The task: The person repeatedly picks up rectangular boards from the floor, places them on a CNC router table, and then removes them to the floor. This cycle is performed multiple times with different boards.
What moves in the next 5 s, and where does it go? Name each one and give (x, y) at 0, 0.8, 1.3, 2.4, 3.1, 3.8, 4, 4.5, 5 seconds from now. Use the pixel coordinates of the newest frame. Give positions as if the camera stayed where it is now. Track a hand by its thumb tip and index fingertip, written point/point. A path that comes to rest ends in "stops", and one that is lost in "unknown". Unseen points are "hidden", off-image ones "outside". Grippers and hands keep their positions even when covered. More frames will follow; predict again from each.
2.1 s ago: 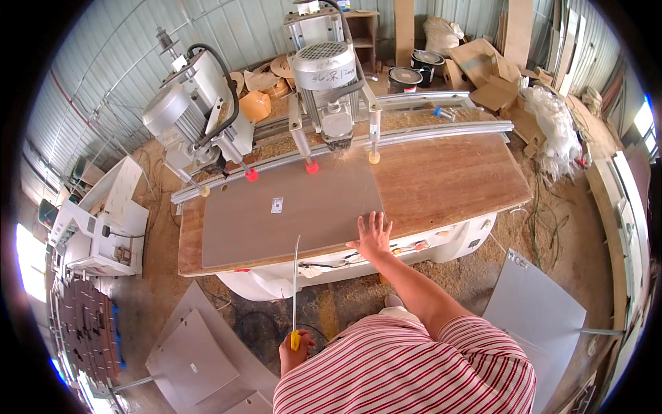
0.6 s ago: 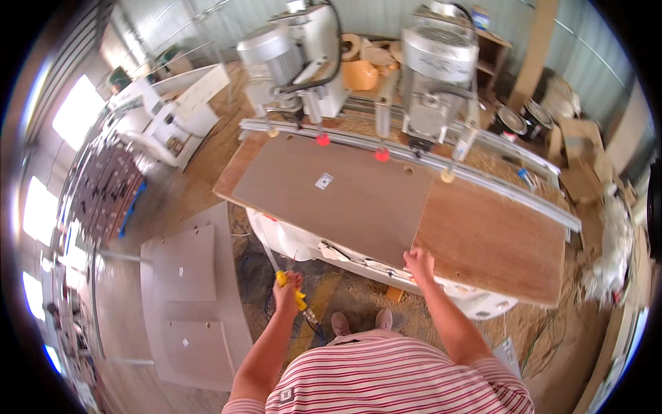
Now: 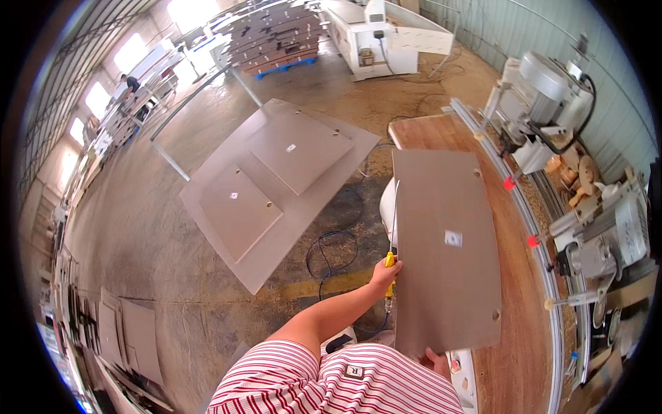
yellow air blow gun with long nozzle: (390, 260) (276, 278) (245, 275) (365, 314) (351, 395) (347, 411) (347, 413) (346, 409) (356, 413)
brown rectangular board with label: (447, 250) (310, 239) (239, 213) hidden hidden hidden hidden hidden hidden
left hand: (403, 263)/(402, 262) (286, 277)/(286, 279) (248, 268)/(243, 265) (366, 321)/(365, 317) (338, 394)/(343, 391) (336, 408)/(339, 405) (335, 410)/(339, 407) (335, 407)/(339, 405) (346, 413)/(350, 410)
right hand: (434, 346)/(436, 338) (387, 267)/(398, 262) (275, 227)/(277, 229) (373, 374)/(372, 375) (302, 372)/(302, 370) outside/(304, 409) (285, 409)/(287, 399) outside outside

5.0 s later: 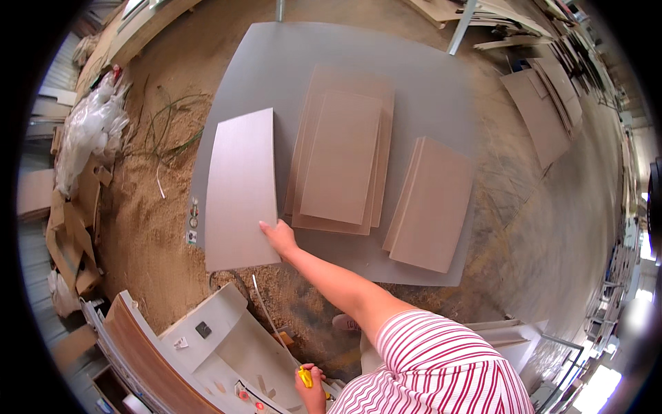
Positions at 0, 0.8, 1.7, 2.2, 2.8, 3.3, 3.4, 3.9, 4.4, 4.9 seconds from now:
yellow air blow gun with long nozzle: (306, 377) (302, 331) (301, 351) (310, 361) (321, 344) (343, 324) (352, 311) (280, 324) outside outside
narrow brown rectangular board: (242, 188) (227, 120) (227, 120) (227, 120) (227, 120) (227, 120) (227, 120) (227, 120) (227, 120) hidden
pair of small brown boards: (341, 157) (338, 150) (278, 170) (233, 194) (232, 185) stops
brown rectangular board with label: (352, 81) (352, 81) (352, 81) (352, 81) (341, 150) (373, 181) (365, 186) (320, 207) (199, 348) outside
left hand: (315, 367)/(313, 367) (315, 324)/(313, 324) (310, 341)/(308, 341) (318, 352)/(316, 351) (333, 339)/(331, 339) (361, 320)/(347, 312) (368, 308)/(351, 298) (311, 330)/(291, 311) outside outside
right hand: (261, 223)/(270, 225) (343, 210)/(369, 209) (278, 233)/(279, 228) (256, 244)/(259, 239) (371, 202)/(378, 204) (389, 262)/(399, 262) (367, 272)/(380, 272) (357, 229)/(352, 241) (280, 268)/(274, 271) outside

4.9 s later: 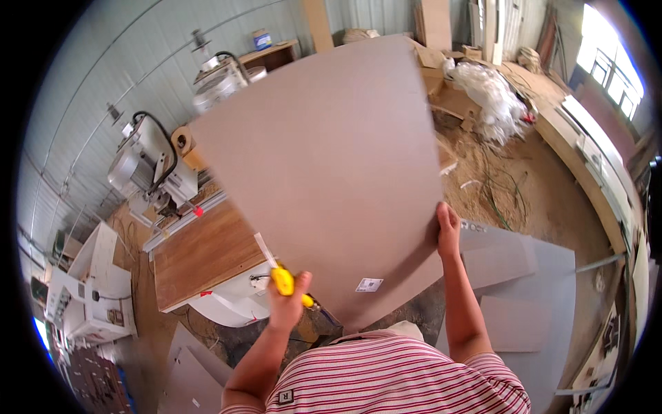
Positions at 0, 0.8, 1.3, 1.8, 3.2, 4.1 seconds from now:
yellow air blow gun with long nozzle: (282, 279) (297, 319) (282, 304) (269, 324) (282, 313) (286, 329)
brown rectangular board with label: (331, 176) (318, 213) (312, 182) (308, 182) (312, 183) (314, 184)
left hand: (299, 277)/(286, 265) (285, 307)/(287, 309) (287, 293)/(280, 293) (279, 315)/(272, 311) (290, 308)/(286, 303) (290, 326)/(288, 321)
right hand: (440, 207)/(430, 209) (316, 210)/(315, 196) (343, 236)/(323, 224) (330, 220)/(317, 207) (332, 221)/(328, 199) (381, 200)/(378, 170)

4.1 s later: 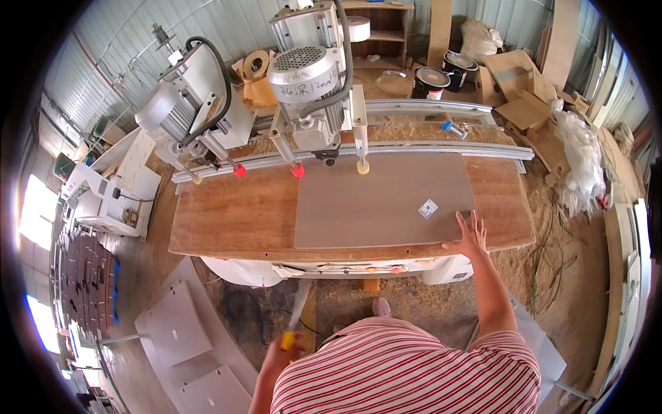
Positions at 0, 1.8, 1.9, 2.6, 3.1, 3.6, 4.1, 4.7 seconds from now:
yellow air blow gun with long nozzle: (288, 341) (250, 340) (249, 340) (251, 338) (267, 337) (249, 330) (260, 310) (283, 321)
brown rectangular board with label: (384, 201) hidden hidden (285, 208) (285, 208) (280, 207) (250, 226) (274, 285)
left hand: (292, 341)/(292, 333) (257, 341)/(259, 335) (257, 341)/(259, 334) (262, 341)/(266, 335) (278, 347)/(284, 337) (262, 328)/(261, 323) (262, 301)/(261, 300) (290, 310)/(287, 311)

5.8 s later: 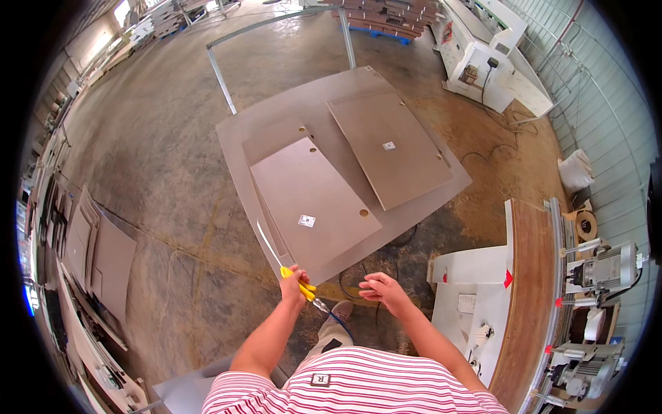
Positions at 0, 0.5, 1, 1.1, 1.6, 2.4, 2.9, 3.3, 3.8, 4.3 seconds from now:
yellow air blow gun with long nozzle: (289, 274) (313, 277) (419, 378) (408, 407) outside outside outside outside outside outside
left hand: (301, 272)/(296, 266) (321, 284)/(319, 280) (416, 384)/(420, 380) (403, 412)/(408, 407) outside outside outside outside outside outside
right hand: (372, 279)/(367, 278) (423, 369)/(422, 369) outside outside (328, 408)/(324, 405) outside (320, 398)/(316, 387) outside outside outside

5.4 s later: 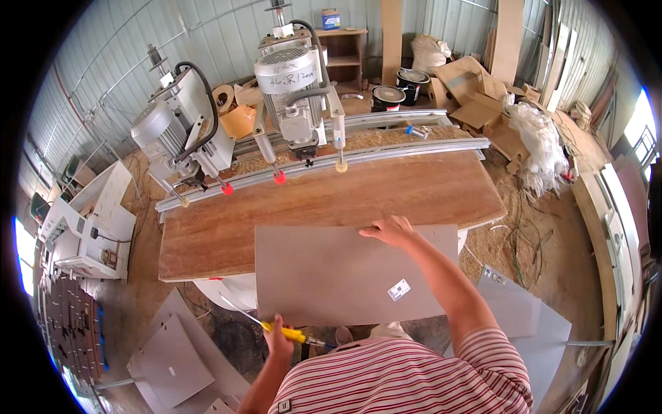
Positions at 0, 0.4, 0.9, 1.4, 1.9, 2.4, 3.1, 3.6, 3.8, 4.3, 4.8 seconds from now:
yellow air blow gun with long nozzle: (281, 331) (298, 319) (298, 308) (287, 324) (284, 342) (274, 365) (283, 338) (271, 335) (278, 338) (278, 331) (308, 329)
brown rectangular board with label: (352, 274) (356, 247) (371, 200) (370, 194) (364, 196) (367, 196) (369, 196) (368, 196) (365, 197) (366, 197) (332, 201)
left hand: (279, 317)/(274, 314) (297, 305)/(290, 306) (306, 297)/(299, 297) (298, 316)/(290, 311) (296, 338)/(290, 327) (284, 360)/(274, 349) (295, 336)/(290, 325) (283, 331)/(278, 324) (289, 337)/(287, 329) (290, 325)/(285, 319) (322, 327)/(316, 320)
right hand: (363, 233)/(376, 232) (343, 240)/(342, 220) (372, 240)/(363, 225) (369, 229)/(360, 214) (364, 226)/(369, 207) (369, 225)/(375, 206) (367, 227)/(373, 207) (406, 224)/(412, 209) (422, 219)/(429, 198) (426, 219)/(433, 193) (383, 227)/(390, 207)

